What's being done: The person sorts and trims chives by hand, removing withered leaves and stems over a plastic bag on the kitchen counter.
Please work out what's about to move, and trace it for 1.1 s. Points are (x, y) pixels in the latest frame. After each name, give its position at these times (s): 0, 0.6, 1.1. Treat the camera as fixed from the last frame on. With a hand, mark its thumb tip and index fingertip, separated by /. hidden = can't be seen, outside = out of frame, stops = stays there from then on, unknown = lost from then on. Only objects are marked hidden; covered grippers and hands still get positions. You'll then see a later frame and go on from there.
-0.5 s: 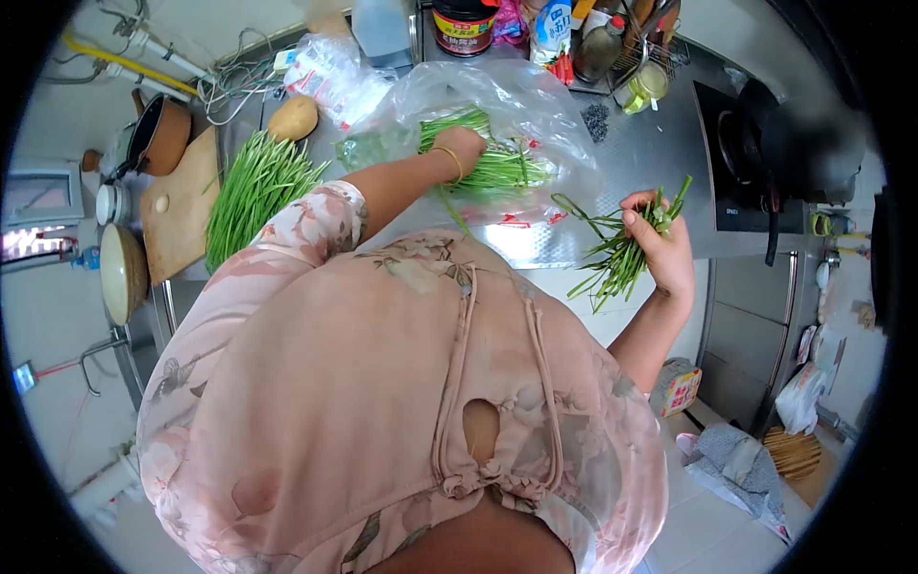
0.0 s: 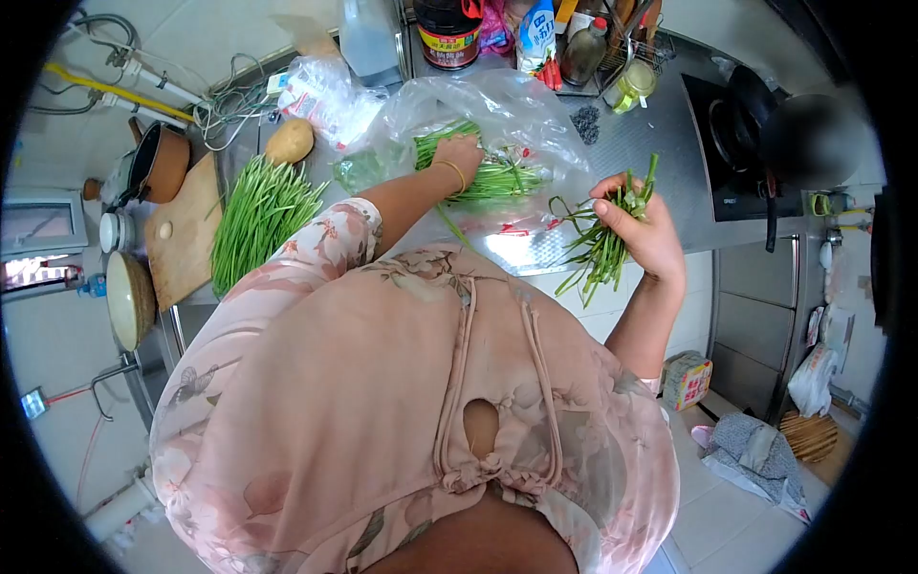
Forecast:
bunch of withered chive trimmings: (608, 234) (590, 218) (476, 72)
long green chive stalk: hidden (458, 130) (386, 118)
left hand: (470, 162)/(472, 162) (443, 132)/(447, 113) (377, 42)/(404, 30)
right hand: (598, 206)/(600, 199) (580, 185)/(582, 179) (415, 45)/(430, 35)

